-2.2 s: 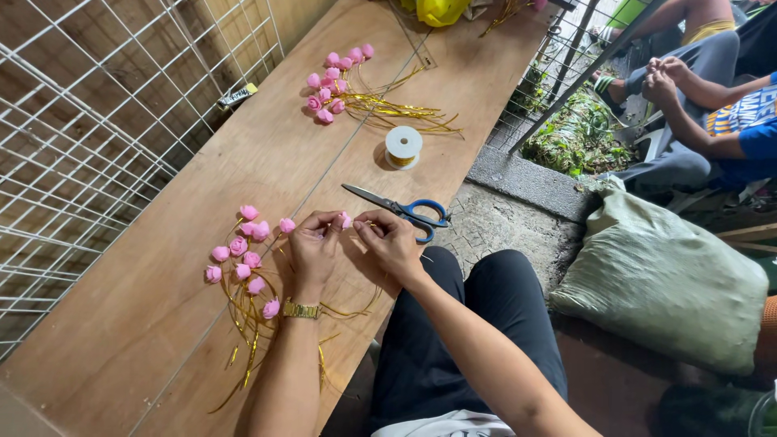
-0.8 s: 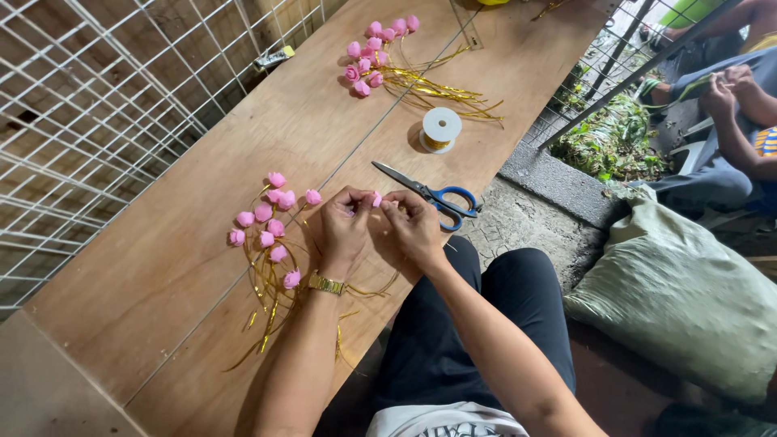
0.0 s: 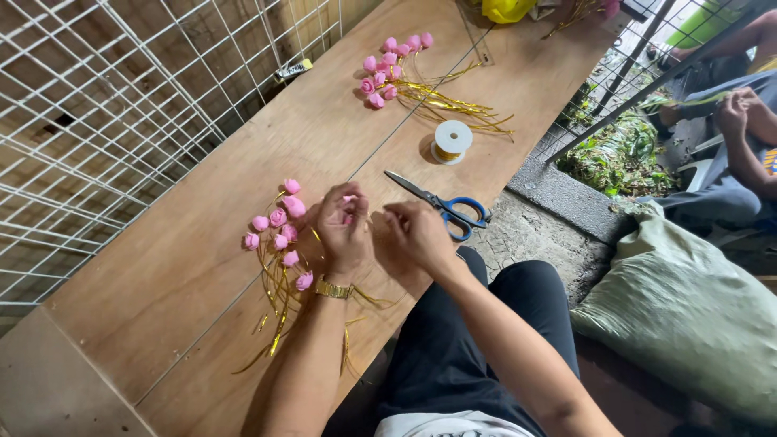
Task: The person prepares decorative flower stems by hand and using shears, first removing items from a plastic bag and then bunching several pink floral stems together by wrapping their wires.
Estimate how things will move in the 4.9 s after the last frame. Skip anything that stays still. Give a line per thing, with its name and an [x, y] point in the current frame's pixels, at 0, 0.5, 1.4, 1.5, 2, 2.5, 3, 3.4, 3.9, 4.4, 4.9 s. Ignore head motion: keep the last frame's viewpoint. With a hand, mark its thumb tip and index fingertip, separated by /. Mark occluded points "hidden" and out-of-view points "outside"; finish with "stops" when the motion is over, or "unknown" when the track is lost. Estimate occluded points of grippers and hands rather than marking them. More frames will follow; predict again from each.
blue-handled scissors: [439, 204] [439, 204] [439, 204] [439, 204] [439, 204] [439, 204] [442, 201] [459, 207] [468, 203] [462, 188] [438, 197]
white spool of gold wire: [452, 141] [447, 150] [445, 174] [449, 171] [461, 165] [465, 152] [471, 147] stops
left hand: [366, 198]/[357, 184] [396, 206]/[396, 197] [375, 196]/[379, 203] [375, 196]/[379, 205] [355, 194]/[359, 203] [345, 192]/[350, 200] [345, 192]/[349, 199] [343, 193]/[346, 199] [337, 194]/[339, 200] [338, 195]/[339, 201] [356, 195]/[358, 201]
right hand: [385, 215]/[381, 209] [435, 167]/[437, 139] [445, 189]/[426, 176] [432, 172]/[429, 151] [453, 174]/[445, 151] [496, 167]/[459, 130] [458, 227]/[455, 193] [467, 229]/[469, 208] [462, 218]/[464, 213] [458, 183]/[452, 197] [450, 223]/[441, 197]

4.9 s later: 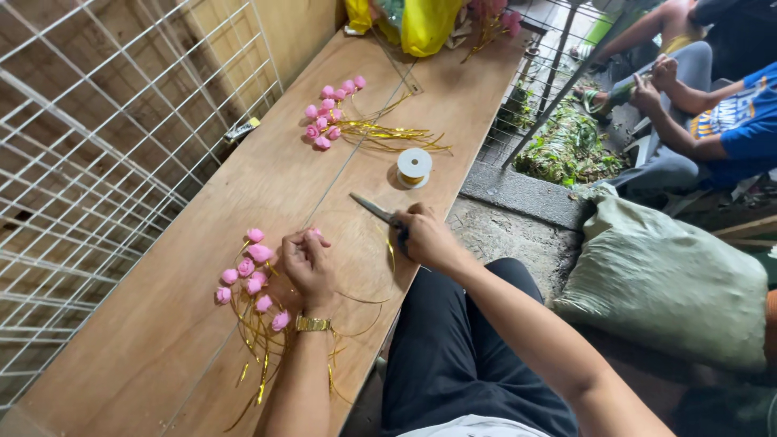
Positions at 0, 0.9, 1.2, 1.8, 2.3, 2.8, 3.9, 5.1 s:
pink rose with gold stem: hidden hidden hidden hidden hidden [332, 260] [344, 240] [346, 238]
cut length of gold wire: [358, 216] [395, 282] [397, 285] [396, 286] [371, 291] [357, 288] stops
left hand: [309, 232]/[312, 237] [352, 235]/[355, 240] [351, 237]/[350, 244] [351, 236]/[346, 245] [329, 229]/[331, 225] [337, 249]/[328, 237] [356, 241]/[353, 229] [353, 241]/[346, 226]
right hand: [407, 242]/[394, 219] [357, 244]/[357, 241] [355, 247]/[355, 243] [349, 243]/[350, 237] [359, 237]/[360, 231] [361, 227]/[361, 226] [354, 234]/[351, 227] [359, 235]/[360, 235]

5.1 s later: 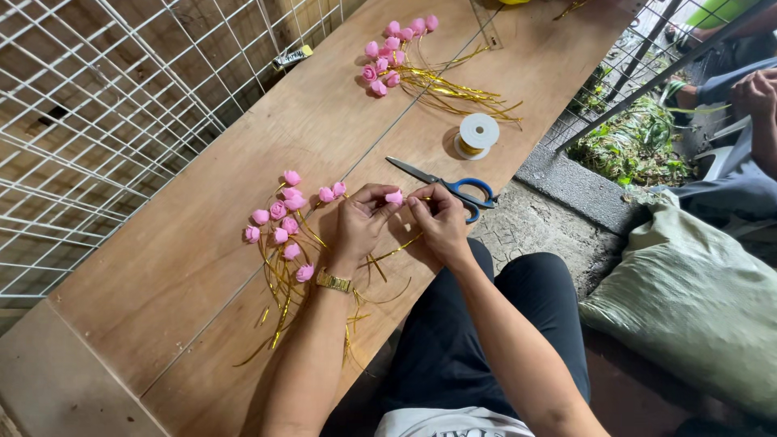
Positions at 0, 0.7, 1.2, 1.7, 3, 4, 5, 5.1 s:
cut length of gold wire: [395, 250] [395, 250] [397, 250] [393, 251] [390, 261] stops

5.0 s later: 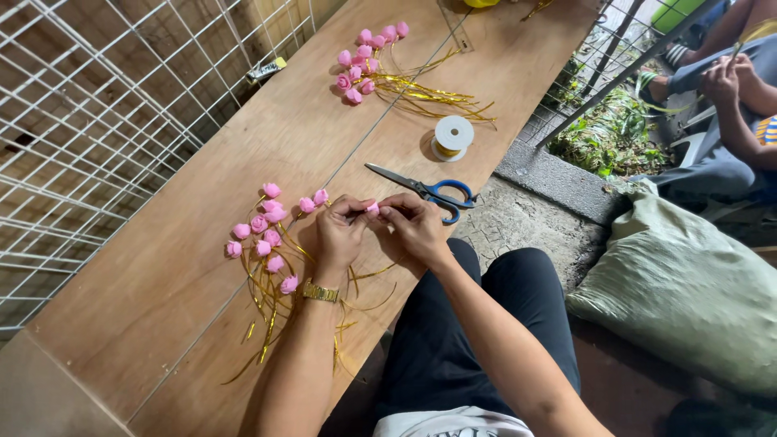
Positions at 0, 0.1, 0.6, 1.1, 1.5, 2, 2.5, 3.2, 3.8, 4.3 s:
pink rose with gold stem: [371, 209] [372, 207] [373, 208] [366, 198] [364, 211] [358, 184] [330, 175] [315, 169] [317, 199] [296, 223]
left hand: [378, 209]/[373, 202] [378, 209]/[373, 202] [377, 209]/[373, 202] [366, 201]/[361, 184] [380, 215]/[385, 192] [364, 202]/[371, 211] [338, 196]/[343, 203] [340, 185]/[345, 190] [342, 195]/[348, 192] [371, 197]/[378, 193]
right hand: [384, 207]/[381, 205] [383, 206]/[381, 197] [384, 205]/[383, 202] [383, 207]/[379, 195] [382, 198]/[376, 219] [371, 233]/[381, 259] [381, 307]/[387, 306] [394, 285]/[382, 287] [352, 309]/[353, 306] [388, 295]/[382, 282]

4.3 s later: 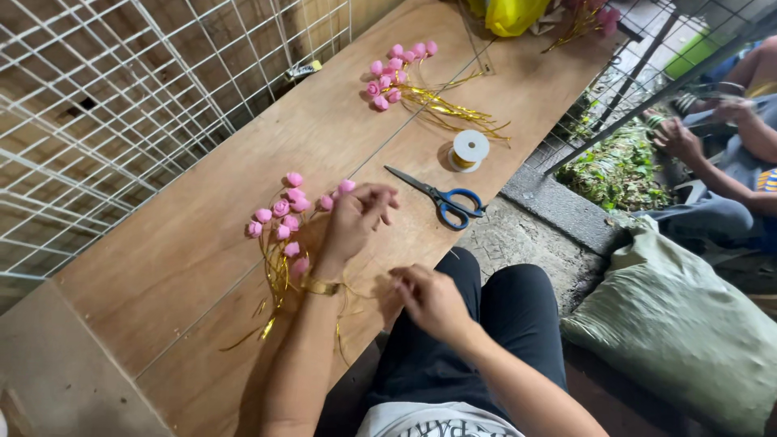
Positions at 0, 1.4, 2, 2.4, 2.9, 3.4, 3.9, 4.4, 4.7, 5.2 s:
pink rose with gold stem: [346, 187] [346, 187] [317, 209] [334, 191] [391, 189] [357, 182] hidden hidden hidden hidden
bunch of pink roses: hidden [243, 140] [248, 157] [268, 152] [342, 158] [347, 152] [203, 134] [236, 139] [261, 139] [266, 130]
left hand: [390, 194]/[397, 191] [261, 207]/[266, 199] [248, 217]/[256, 216] [251, 215]/[260, 217] [319, 214]/[322, 216] [318, 215]/[323, 219] [205, 215]/[218, 207] [234, 214]/[260, 226] [257, 211]/[281, 222] [257, 205]/[277, 216]
right hand: [394, 288]/[389, 275] [356, 232]/[358, 224] [311, 229]/[315, 230] [353, 195]/[354, 197] [339, 187]/[343, 185] [339, 182]/[312, 170] [345, 227]/[338, 221] [336, 225]/[336, 224] [323, 200]/[331, 189] [276, 214]/[278, 198]

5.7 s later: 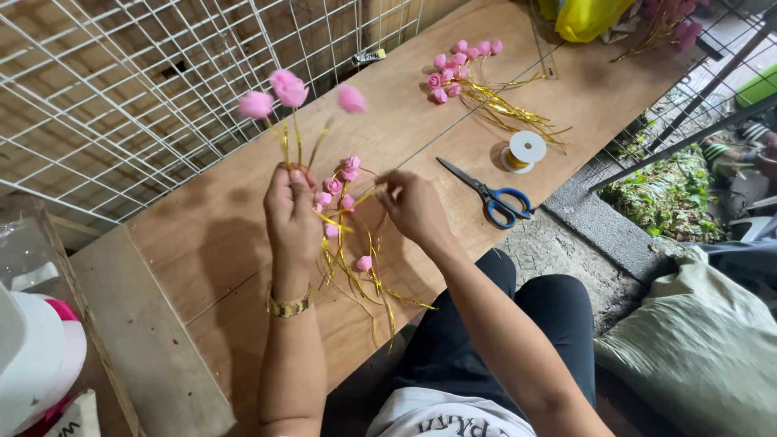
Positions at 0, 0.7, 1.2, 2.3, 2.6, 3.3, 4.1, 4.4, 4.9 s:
bunch of pink roses: [291, 95] [305, 94] [354, 108] [379, 127] [388, 131] [267, 94] [339, 101] [337, 97] [358, 106]
left hand: [292, 172]/[314, 186] [297, 176]/[318, 188] [337, 163]/[348, 174] [364, 181]/[369, 210] [370, 189]/[379, 215] [257, 168]/[278, 194] [322, 171]/[342, 192] [325, 169]/[344, 177] [334, 175]/[347, 200]
right hand: [377, 194]/[376, 181] [412, 174]/[406, 188] [350, 196]/[349, 198] [368, 174]/[371, 169] [371, 174]/[376, 171] [367, 248]/[376, 241] [387, 149]/[391, 148] [345, 162]/[351, 160] [348, 161]/[350, 162]

